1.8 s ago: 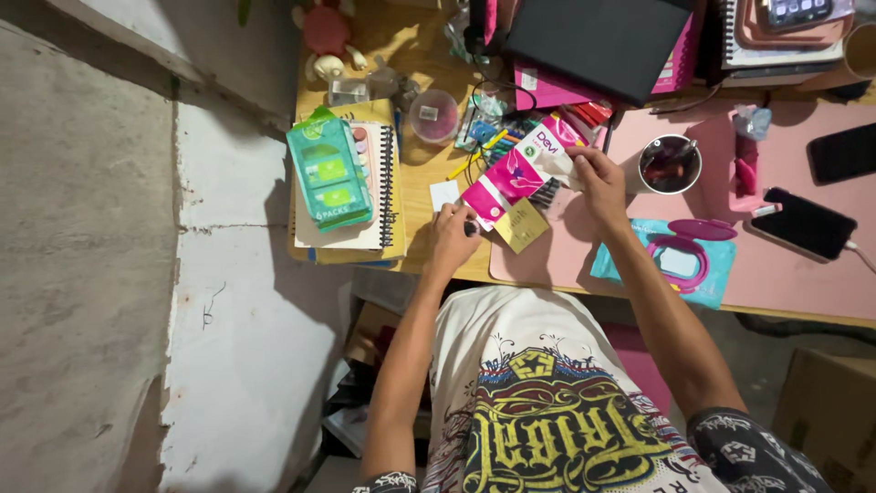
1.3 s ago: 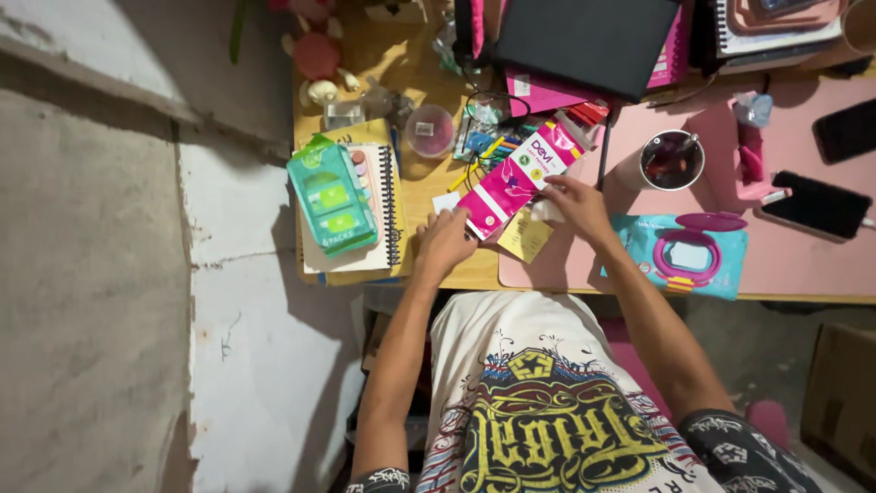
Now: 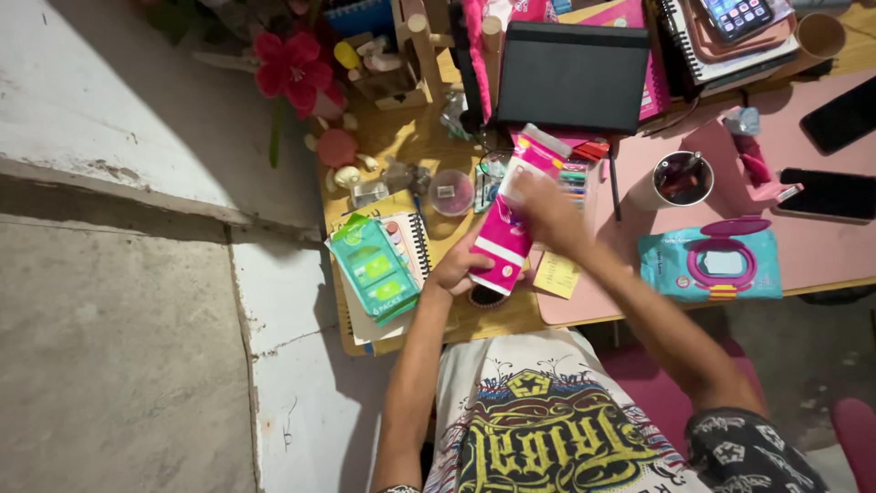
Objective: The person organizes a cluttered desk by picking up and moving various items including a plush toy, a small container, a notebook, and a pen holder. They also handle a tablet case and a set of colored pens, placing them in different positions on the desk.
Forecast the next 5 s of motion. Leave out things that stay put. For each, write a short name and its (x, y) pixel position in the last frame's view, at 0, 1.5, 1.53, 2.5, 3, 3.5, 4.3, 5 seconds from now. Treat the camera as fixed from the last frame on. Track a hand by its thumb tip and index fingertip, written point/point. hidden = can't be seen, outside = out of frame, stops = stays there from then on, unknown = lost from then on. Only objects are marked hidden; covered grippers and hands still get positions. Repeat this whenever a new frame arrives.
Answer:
long pink Devi packet: (519, 211) (580, 177) (578, 170) (556, 217) (544, 183) (379, 228) (362, 171) (327, 90)
white wet wipe: (517, 196) (631, 220) (641, 217) (575, 145) (516, 243) (442, 304) (386, 202) hidden
left hand: (489, 269)/(497, 212) (572, 208)/(567, 169) (571, 206)/(568, 172) (513, 203)/(561, 212) (506, 176)/(556, 183) (416, 239)/(408, 209) (387, 168)/(377, 162) (363, 133)/(366, 136)
right hand: (519, 215)/(509, 187) (640, 228)/(642, 207) (646, 224)/(648, 203) (548, 198)/(578, 144) (528, 258)/(518, 232) (443, 314)/(438, 304) (389, 222)/(379, 183) (363, 146)/(364, 121)

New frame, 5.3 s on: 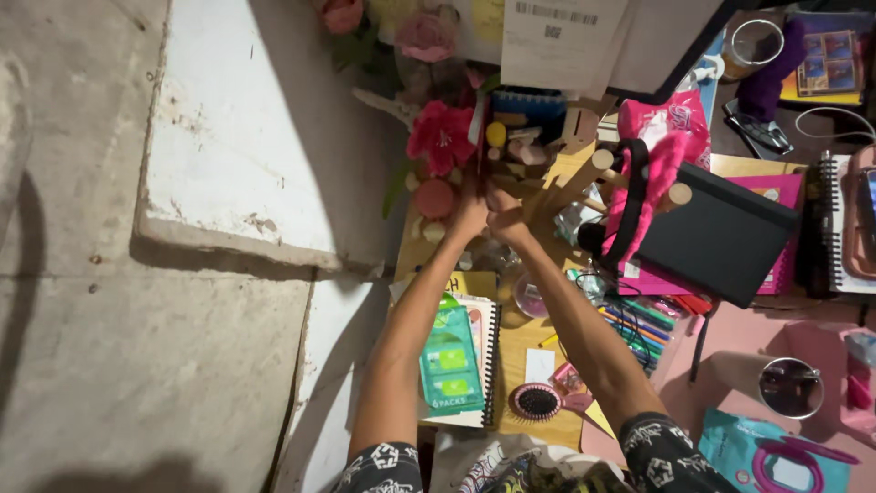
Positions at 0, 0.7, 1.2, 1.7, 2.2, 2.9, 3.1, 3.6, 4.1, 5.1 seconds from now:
long pink Devi packet: (480, 144) (466, 129) stops
white wet wipe: hidden hidden hidden hidden hidden (516, 238) (551, 292) (769, 400) (864, 390) (791, 400)
small round clear container with pink contents: (531, 294) (531, 297) (513, 216) (494, 194) (482, 190) (480, 183) stops
small clear plastic-wrapped trinket: hidden (499, 263) (479, 240) hidden hidden (473, 221) stops
white pen holder cup: (788, 388) (788, 388) (788, 388) (788, 388) (788, 388) (788, 388) (788, 388) (788, 388) (771, 370) (772, 319)
left hand: (480, 184)/(468, 160) (494, 278)/(495, 249) (490, 234)/(486, 227) (474, 235)/(481, 224) (480, 251)/(478, 231) (461, 222)/(464, 218) (474, 233)/(473, 223) (694, 402)/(690, 375) (773, 406)/(751, 337) (733, 317)/(745, 299)
right hand: (478, 200)/(475, 179) (526, 319)/(523, 264) (503, 229)/(507, 192) (482, 204)/(487, 190) (477, 215)/(468, 195) (517, 248)/(504, 226) (550, 305)/(540, 284) (763, 408)/(760, 386) (855, 393)/(856, 380) (768, 423)/(827, 387)

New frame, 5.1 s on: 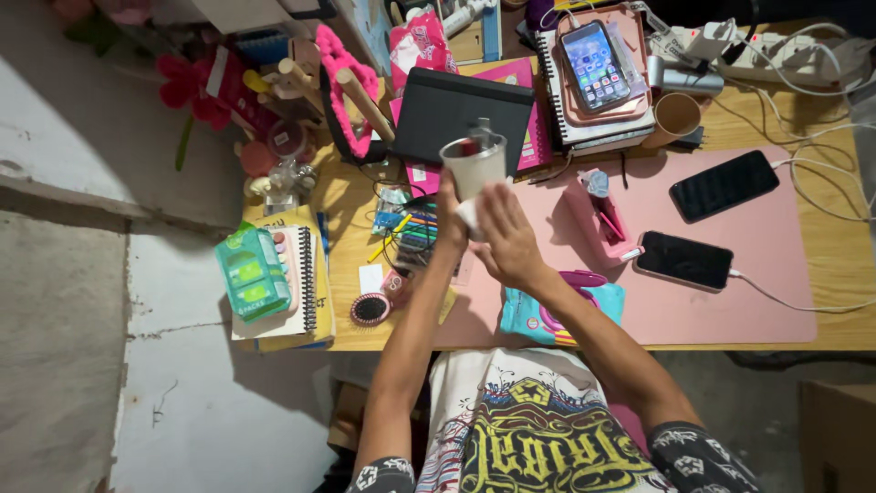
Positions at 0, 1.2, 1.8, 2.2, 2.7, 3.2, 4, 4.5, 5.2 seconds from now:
white wet wipe: (469, 216) hidden (505, 192) (480, 214) (340, 253) (192, 196) (224, 202) (376, 213) (462, 225)
white pen holder cup: (475, 167) (482, 191) (514, 190) (511, 181) (349, 218) (313, 173) (311, 128) stops
yellow pen: (389, 238) (389, 238) (389, 238) (389, 238) hidden hidden hidden hidden (425, 255)
black cable with blue tag: (390, 220) (390, 220) (390, 220) (390, 220) (390, 220) (390, 220) (390, 220) (400, 223) (414, 227)
left hand: (442, 173)/(469, 163) (472, 205)/(469, 166) (510, 191)/(511, 168) (484, 218)/(473, 188) (325, 245)/(332, 230) (177, 198)/(187, 179) (219, 205)/(226, 188) (361, 219)/(362, 213) (412, 249)/(414, 243)
right hand: (468, 245)/(483, 195) (501, 191)/(517, 145) (551, 183)/(524, 168) (543, 183)/(524, 166) (344, 255)/(363, 193) (319, 187)/(332, 155) (332, 177)/(345, 169) (365, 222)/(359, 201) (457, 232)/(462, 223)

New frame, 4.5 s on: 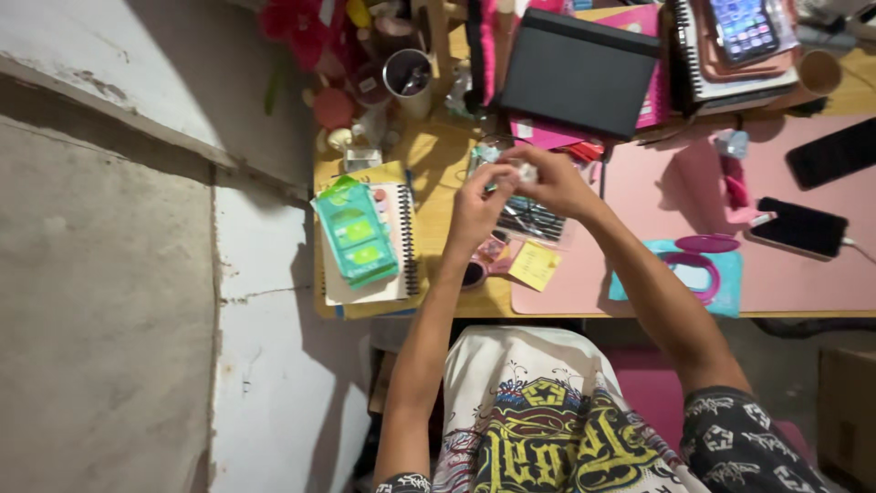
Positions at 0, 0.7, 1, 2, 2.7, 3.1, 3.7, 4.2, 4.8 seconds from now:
white wet wipe: (524, 173) (566, 188) (562, 177) (548, 136) (515, 76) (548, 84) (587, 81) (631, 88) (635, 133)
black tablet case: (579, 74) (579, 74) (579, 74) (579, 74) (579, 74) (579, 74) (579, 74) (571, 73) (575, 105)
pink sticker book: (652, 68) (652, 68) (652, 68) (652, 68) (652, 68) (652, 68) (652, 68) (633, 26) (637, 97)
yellow pen: hidden (516, 219) (493, 233) (521, 223) stops
black cable with blue tag: (495, 184) (508, 189) (503, 189) (515, 165) (528, 173) (552, 176) stops
left hand: (511, 179)/(507, 172) (507, 212)/(507, 206) (481, 218)/(489, 218) (472, 122)/(472, 116) (485, 87)/(480, 71) (490, 83)/(496, 72) (567, 110)/(566, 87) (518, 90)/(480, 104) (522, 84)/(482, 107)
right hand: (508, 182)/(502, 159) (562, 196)/(565, 186) (519, 209)/(493, 194) (529, 140)/(533, 132) (495, 79)/(500, 60) (535, 99)/(553, 48) (581, 92)/(593, 66) (619, 90)/(663, 66) (626, 141)/(657, 131)

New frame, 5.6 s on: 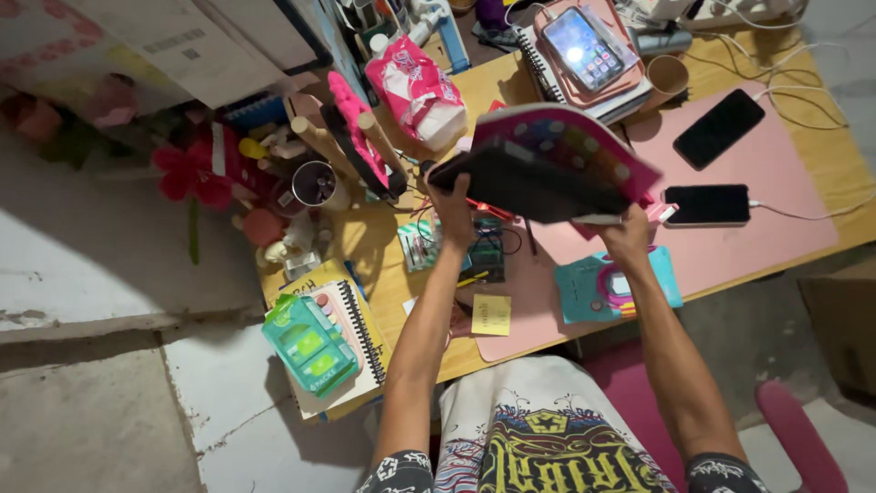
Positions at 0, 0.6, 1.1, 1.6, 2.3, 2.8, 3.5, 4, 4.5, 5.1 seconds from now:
white wet wipe: hidden hidden hidden (491, 255) (493, 263) (610, 241) (819, 243) (811, 257) (856, 227) (619, 129)
black tablet case: (527, 186) (451, 295) (439, 334) (423, 338) (395, 308) (478, 212) outside outside outside outside
pink sticker book: (568, 144) (494, 252) (464, 275) (456, 273) (472, 305) (550, 274) (766, 205) (765, 219) (792, 202) (804, 197)
left hand: (459, 177)/(444, 168) (379, 258)/(401, 243) (372, 260)/(381, 244) (394, 274)/(400, 269) (417, 287)/(405, 271) (509, 219)/(504, 190) (755, 185)/(734, 149) (757, 196)/(756, 167) (770, 184)/(767, 166) (551, 143)/(541, 133)
right hand: (581, 221)/(593, 198) (546, 264)/(542, 257) (534, 291)/(516, 286) (491, 264)/(491, 234) (503, 273)/(480, 240) (608, 270)/(585, 233) (807, 228)/(802, 222) (802, 239)/(799, 237) (840, 223)/(869, 226) (610, 137)/(602, 137)

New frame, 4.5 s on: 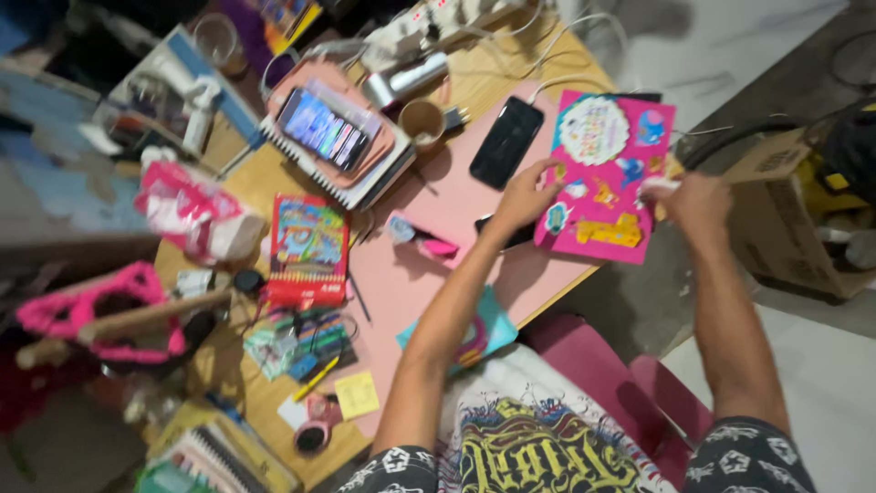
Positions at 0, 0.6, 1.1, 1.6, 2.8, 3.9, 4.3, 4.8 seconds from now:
white wet wipe: (657, 189) (392, 192) (357, 259) (362, 262) (583, 212) (352, 195) (274, 190) (408, 154)
red colored pencil box: (308, 252) (308, 252) (320, 242) (324, 249) (552, 186) (582, 187) stops
pink and white plastic tissue pack: (196, 212) (196, 212) (196, 212) (196, 212) (196, 212) (190, 194) (221, 191) (318, 123)
left hand: (560, 185)/(555, 164) (339, 224)/(329, 214) (320, 247)/(273, 225) (298, 235)/(311, 239) (524, 198)/(521, 178) (240, 205)/(193, 221) (247, 206)/(233, 227) (343, 198)/(314, 166)
right hand: (642, 191)/(669, 182) (384, 205)/(383, 202) (344, 262)/(358, 241) (346, 262)/(354, 250) (570, 203)/(573, 192) (250, 199)/(263, 169) (267, 208)/(265, 178) (388, 163)/(393, 129)

